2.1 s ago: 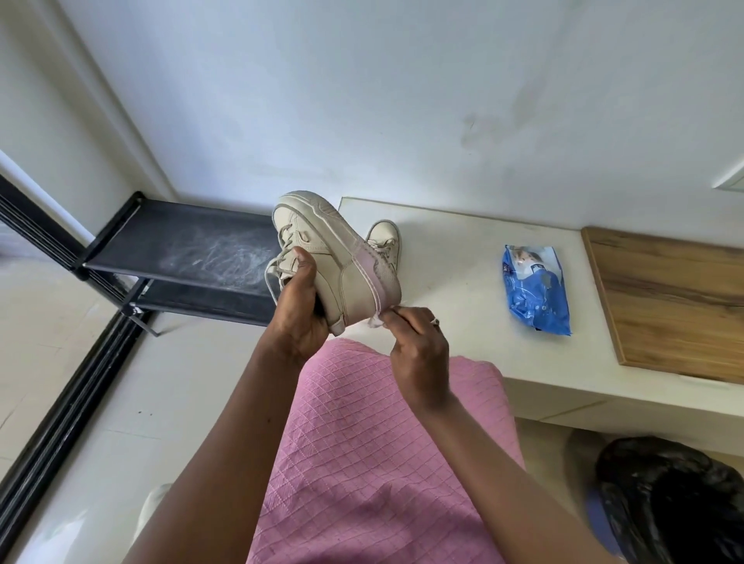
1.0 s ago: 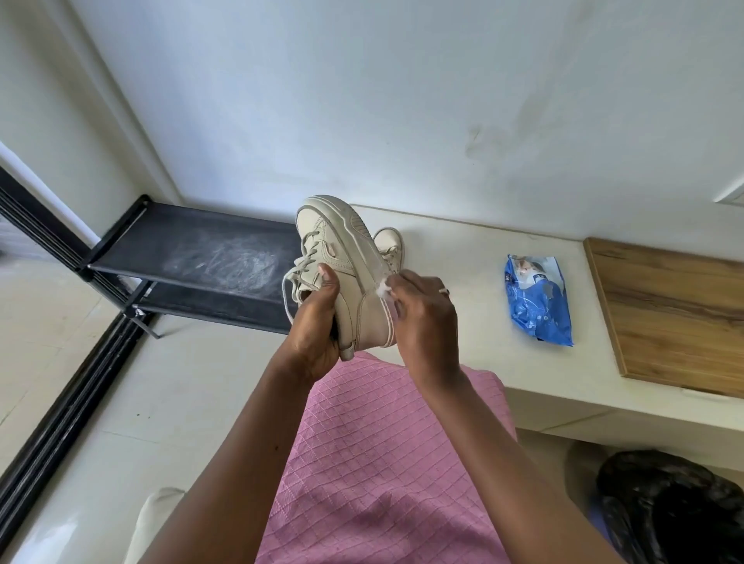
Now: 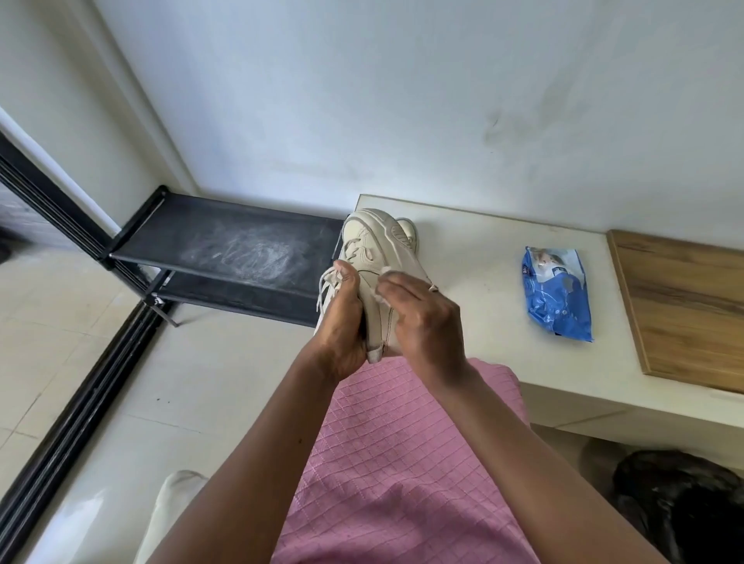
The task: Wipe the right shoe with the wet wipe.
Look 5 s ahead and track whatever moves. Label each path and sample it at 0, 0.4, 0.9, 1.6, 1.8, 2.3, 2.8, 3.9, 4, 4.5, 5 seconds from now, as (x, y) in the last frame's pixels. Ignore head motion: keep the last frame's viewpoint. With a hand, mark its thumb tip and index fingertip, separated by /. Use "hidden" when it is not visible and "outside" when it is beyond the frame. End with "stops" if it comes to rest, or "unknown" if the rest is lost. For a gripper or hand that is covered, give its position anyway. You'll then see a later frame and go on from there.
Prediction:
beige sneaker with pink heel trim: (374, 262) (379, 257) (377, 246) (407, 215) (403, 216) (413, 246) (411, 240) (369, 275) (371, 273) (374, 249) (400, 248)
white wet wipe: (381, 284) (390, 288) (405, 272) (400, 239) (400, 250) (449, 195) (459, 242) (395, 307) (384, 310) (388, 281) (382, 281)
left hand: (342, 254)/(407, 273) (342, 247)/(414, 270) (337, 220)/(407, 243) (419, 272)/(430, 292) (439, 314)/(415, 305) (457, 335)/(416, 312) (440, 306)/(431, 302) (354, 249)/(388, 264) (340, 243)/(399, 265) (344, 232)/(409, 247) (324, 223)/(404, 232)
right hand: (401, 289)/(379, 286) (400, 288)/(387, 293) (424, 273)/(407, 282) (423, 237)/(405, 221) (423, 253)/(400, 241) (463, 197)/(452, 184) (476, 252)/(467, 241) (425, 316)/(401, 311) (405, 302)/(388, 306) (407, 269)/(388, 271) (396, 292)/(384, 285)

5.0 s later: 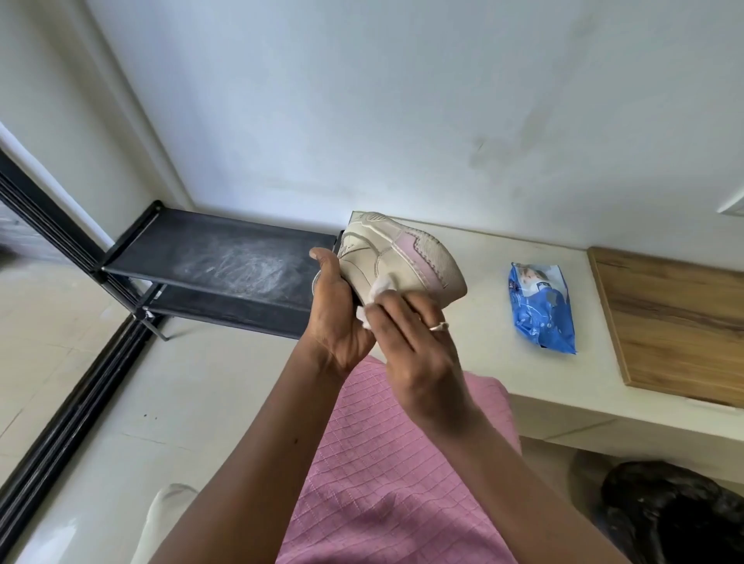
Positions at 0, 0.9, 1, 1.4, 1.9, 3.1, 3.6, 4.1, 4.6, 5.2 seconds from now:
beige sneaker with pink heel trim: (393, 263) (406, 272) (394, 265) (389, 263) (379, 262) (376, 264) (383, 256) (404, 260) (406, 288) (398, 287)
white wet wipe: (375, 294) (467, 249) (442, 242) (439, 249) (430, 240) (401, 230) (430, 266) (382, 288) (405, 280) (401, 265)
left hand: (321, 239)/(396, 248) (368, 223)/(438, 251) (406, 235)/(456, 251) (338, 232)/(435, 258) (361, 243)/(436, 293) (437, 343)/(452, 316) (389, 307)/(411, 262) (371, 280)/(387, 287) (355, 283)/(374, 269) (360, 295)/(381, 278)
right hand: (389, 304)/(378, 298) (455, 242)/(456, 233) (460, 243)/(450, 225) (451, 247)/(423, 247) (431, 252)/(416, 255) (439, 245)/(411, 224) (441, 272)/(433, 257) (394, 279)/(392, 286) (420, 290)/(402, 281) (406, 267)/(405, 249)

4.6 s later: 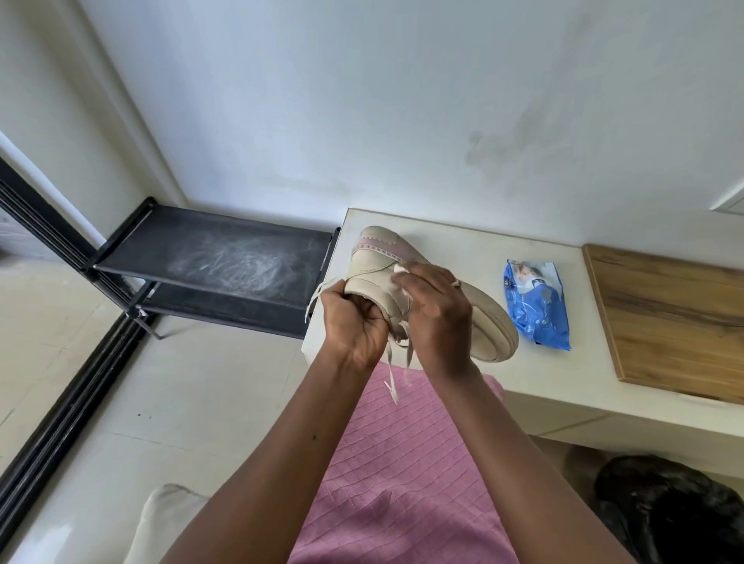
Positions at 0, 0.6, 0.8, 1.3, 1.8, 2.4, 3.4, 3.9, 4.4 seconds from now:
beige sneaker with pink heel trim: (401, 285) (393, 284) (381, 285) (387, 285) (405, 302) (426, 272) (414, 267) (402, 259) (422, 269)
white wet wipe: (400, 277) (396, 262) (376, 252) (382, 263) (409, 295) (433, 281) (461, 265) (446, 256) (419, 274)
left hand: (350, 280)/(369, 267) (355, 292)/(376, 276) (355, 290)/(380, 274) (349, 289)/(375, 271) (366, 303)/(380, 288) (375, 290)/(377, 277) (368, 245)/(391, 247) (351, 239)/(378, 236) (367, 250)/(396, 248)
right hand: (415, 287)/(397, 279) (401, 264)/(400, 246) (391, 261)/(383, 249) (393, 266)/(388, 258) (421, 306)/(413, 295) (451, 295)/(440, 283) (482, 284)/(465, 266) (462, 282)/(449, 262) (441, 288)/(429, 277)

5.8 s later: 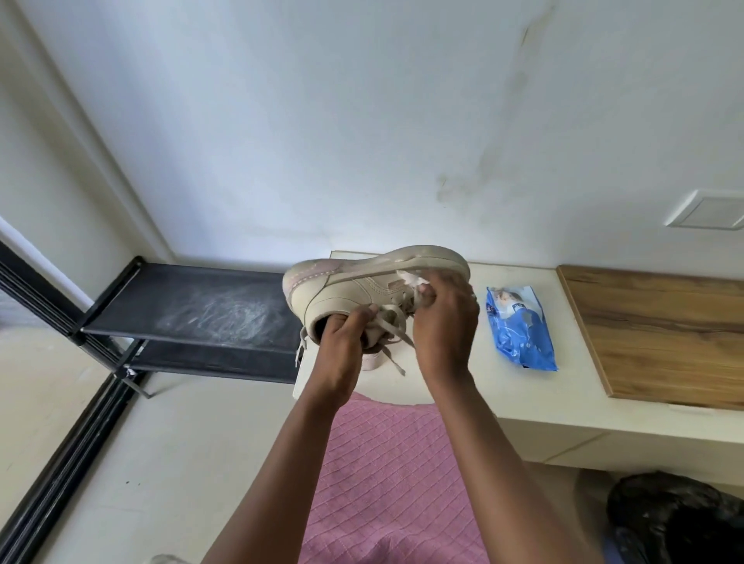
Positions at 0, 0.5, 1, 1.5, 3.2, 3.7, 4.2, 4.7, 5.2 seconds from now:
beige sneaker with pink heel trim: (370, 288) (371, 282) (360, 293) (349, 302) (336, 297) (343, 298) (350, 299) (343, 304) (350, 297)
white wet wipe: (410, 280) (401, 288) (402, 292) (403, 294) (359, 262) (315, 282) (412, 260) (341, 290) (382, 268)
left hand: (372, 307)/(392, 327) (380, 324)/(387, 336) (383, 346)/(383, 329) (376, 359)/(386, 349) (367, 345)/(369, 341) unknown
right hand: (427, 294)/(418, 275) (419, 283)/(402, 276) (415, 291)/(407, 282) (415, 297)/(406, 287) (380, 275)/(356, 262) (337, 299)/(310, 285) (427, 283)/(408, 263) (369, 299)/(338, 290) (397, 281)/(372, 262)

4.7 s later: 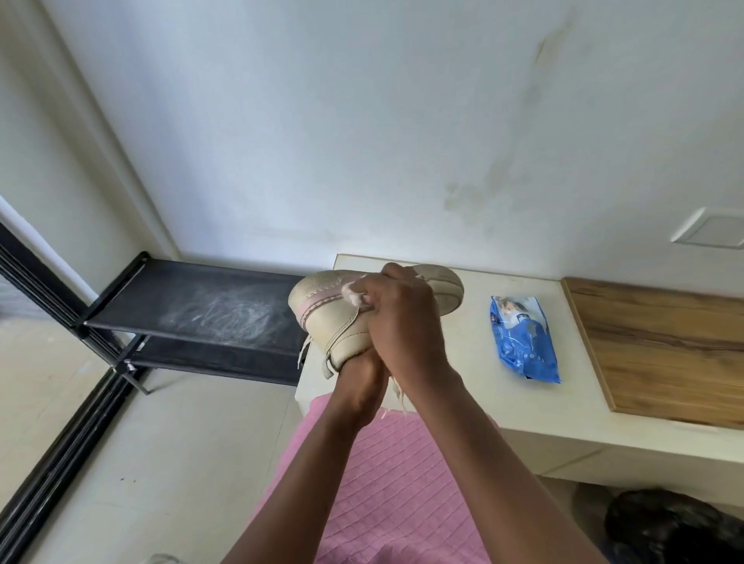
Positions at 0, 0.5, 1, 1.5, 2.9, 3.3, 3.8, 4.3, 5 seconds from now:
beige sneaker with pink heel trim: (355, 308) (363, 301) (370, 304) (380, 312) (369, 304) (370, 301) (360, 297) (342, 304) (354, 310)
white wet wipe: (353, 294) (395, 274) (422, 262) (350, 283) (376, 313) (351, 328) (378, 281) (442, 269) (454, 266)
left hand: (396, 346)/(401, 338) (399, 344)/(399, 354) (403, 339)/(418, 349) (405, 367)/(400, 354) (375, 351)/(372, 350) (357, 344)/(354, 326) (361, 348)/(362, 338) (368, 347)/(364, 368) (369, 345)/(365, 369)
right hand: (381, 303)/(350, 293) (410, 287)/(386, 267) (437, 263)/(420, 266) (378, 290)/(345, 271) (400, 317)/(383, 318) (364, 334)/(355, 341) (392, 317)/(369, 294) (452, 283)/(441, 258) (470, 280)/(462, 251)

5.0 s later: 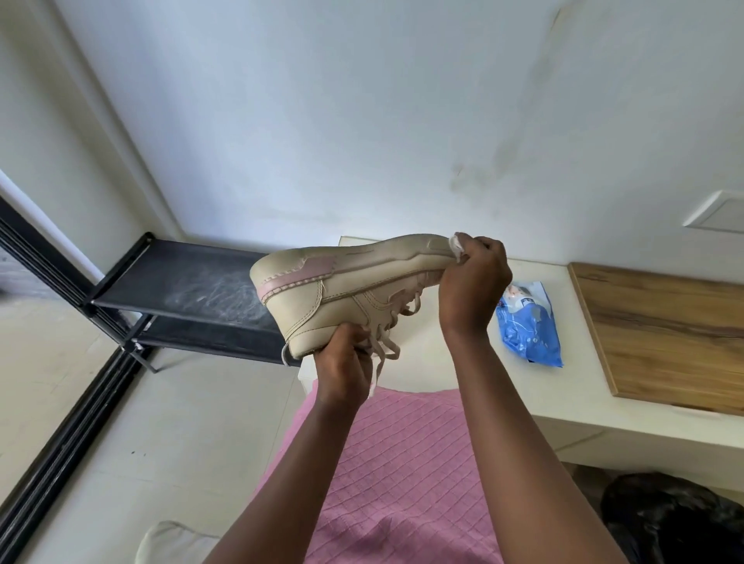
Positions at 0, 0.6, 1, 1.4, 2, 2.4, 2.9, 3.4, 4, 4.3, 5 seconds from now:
beige sneaker with pink heel trim: (355, 288) (358, 290) (379, 266) (388, 267) (352, 297) (359, 301) (384, 276) (362, 290) (351, 289) (344, 289) (367, 285)
white wet wipe: (457, 247) (401, 242) (461, 269) (428, 263) (363, 251) (454, 213) (492, 217) (367, 256) (337, 291) (410, 245) (428, 212)
left hand: (370, 324)/(365, 347) (368, 332)/(358, 342) (355, 307)/(359, 267) (417, 308)/(419, 299) (398, 321)/(400, 311) (399, 326)/(397, 304) (408, 314)/(407, 301) (398, 320)/(404, 339) unknown
right hand: (473, 261)/(465, 231) (419, 264)/(399, 244) (475, 271)/(461, 256) (466, 254)/(454, 250) (388, 281)/(361, 271) (473, 231)/(449, 209) (495, 239)/(489, 213) (403, 283)/(370, 271) (384, 290)/(344, 286) (434, 257)/(413, 248) (439, 233)/(423, 220)

